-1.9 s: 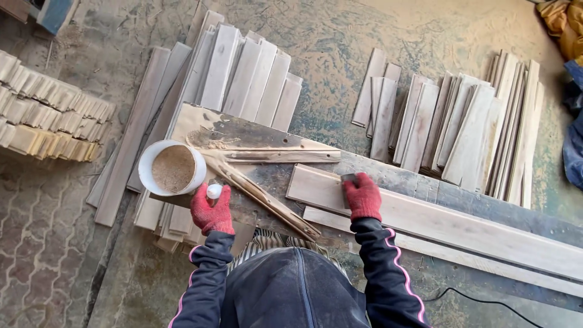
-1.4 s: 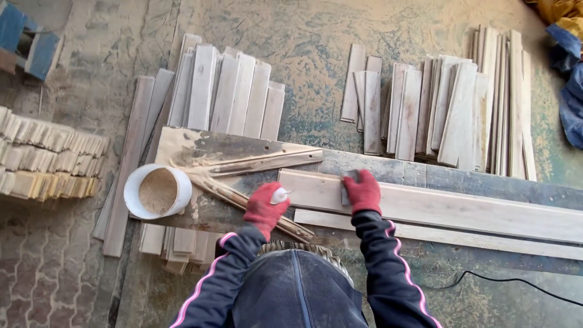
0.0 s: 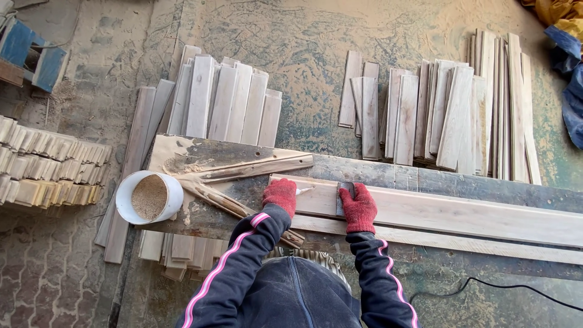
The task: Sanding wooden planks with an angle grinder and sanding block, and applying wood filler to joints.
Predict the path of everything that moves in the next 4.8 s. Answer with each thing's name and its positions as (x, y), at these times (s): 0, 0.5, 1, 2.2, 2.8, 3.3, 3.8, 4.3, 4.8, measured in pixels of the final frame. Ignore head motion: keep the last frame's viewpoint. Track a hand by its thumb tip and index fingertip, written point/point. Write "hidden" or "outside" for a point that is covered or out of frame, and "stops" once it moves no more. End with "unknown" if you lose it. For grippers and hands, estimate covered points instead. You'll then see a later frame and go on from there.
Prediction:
small white glue bottle: (297, 191) (300, 190) (299, 190) (225, 210) (213, 214) (201, 213) stops
flat gray metal scraper: (343, 196) (343, 196) (343, 196) (345, 185) (191, 160) (216, 162) (302, 172) (318, 189) (333, 186)
left hand: (287, 196)/(288, 193) (289, 193)/(290, 192) (288, 193)/(290, 192) (243, 209)/(222, 199) (227, 210)/(208, 204) (213, 234)/(185, 231) (277, 237)/(268, 213) (300, 247)/(291, 205) (303, 248)/(292, 205)
right hand: (341, 189)/(350, 190) (341, 190)/(350, 189) (341, 189)/(350, 190) (345, 177)/(349, 174) (196, 157)/(190, 161) (218, 161)/(212, 160) (300, 172)/(295, 166) (323, 189)/(318, 187) (333, 191)/(335, 185)

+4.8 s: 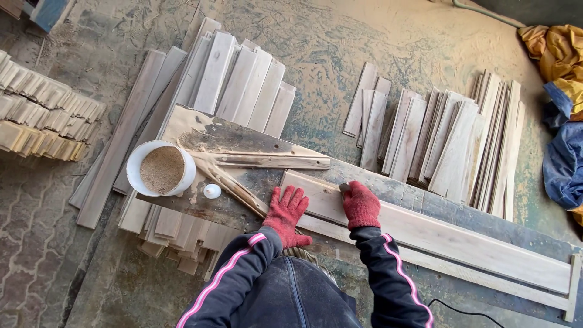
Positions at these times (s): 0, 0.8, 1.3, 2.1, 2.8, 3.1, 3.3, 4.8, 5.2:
flat gray metal scraper: (344, 188) (234, 129) (202, 144) (305, 164) (337, 184) (339, 195) (339, 200) (332, 191) (340, 196)
right hand: (344, 192)/(346, 188) (246, 134)/(238, 128) (205, 142)/(201, 141) (308, 168)/(303, 161) (342, 186)/(337, 182) (336, 189)/(341, 187) (335, 193)/(343, 193) (329, 184)/(339, 186) (334, 185)/(344, 187)

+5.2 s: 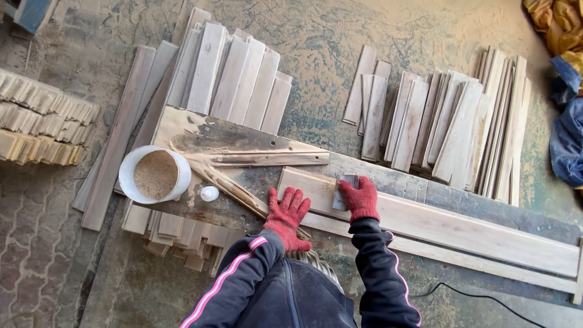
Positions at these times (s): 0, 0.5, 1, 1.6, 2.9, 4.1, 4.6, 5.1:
flat gray metal scraper: (343, 192) (327, 189) (332, 194) (332, 194) (350, 206) (344, 205) (294, 200) (302, 181)
left hand: (310, 248)/(306, 200) (310, 247)/(306, 200) (311, 247)/(306, 200) (310, 247)/(306, 200) (310, 246)/(305, 199) (290, 237)/(279, 202) (286, 240)/(280, 202) (279, 245)/(279, 205)
right hand: (336, 182)/(346, 183) (325, 180)/(336, 184) (326, 184)/(338, 187) (326, 186)/(339, 189) (346, 194)/(358, 200) (341, 192)/(352, 202) (293, 187)/(308, 188) (316, 178)/(318, 179)

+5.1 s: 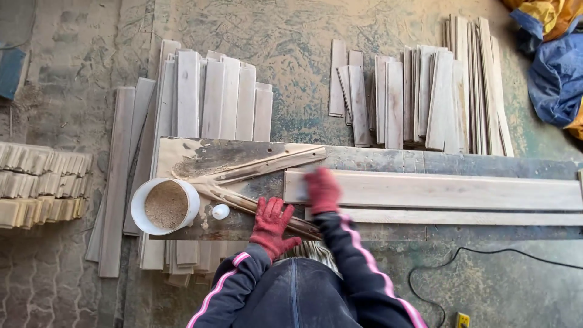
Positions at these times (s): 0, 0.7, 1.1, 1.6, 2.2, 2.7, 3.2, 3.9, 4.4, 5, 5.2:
flat gray metal scraper: (308, 180) (280, 191) (379, 191) (392, 192) (342, 195) (341, 204) (350, 205) (359, 197) (358, 203) (297, 200) (329, 199)
left hand: (300, 246)/(292, 208) (296, 249)/(291, 212) (295, 246)/(293, 211) (294, 233)/(291, 208) (296, 207)/(288, 191) (301, 196)/(286, 180) (304, 195)/(287, 180) (303, 196)/(287, 181) (296, 206)/(287, 190) (291, 207)/(286, 194) (287, 205)/(287, 206)
right hand: (321, 175)/(323, 176) (279, 184)/(293, 186) (379, 184)/(389, 191) (388, 184)/(397, 191) (347, 210)/(348, 198) (352, 211)/(346, 204) (360, 211)/(353, 205) (357, 206)/(356, 201) (358, 212)/(358, 205) (309, 211)/(304, 203) (336, 209)/(331, 201)

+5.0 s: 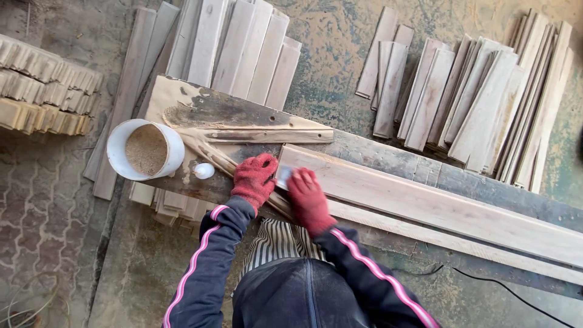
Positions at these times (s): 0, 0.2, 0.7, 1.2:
flat gray metal scraper: (285, 178) (320, 186) (283, 175) (304, 183)
left hand: (278, 183)/(276, 168) (275, 180)/(274, 181) (271, 180)/(264, 181) (312, 210)/(311, 211)
right hand: (295, 192)/(291, 183) (324, 198)/(322, 189) (291, 187)/(287, 177) (313, 189)/(304, 184)

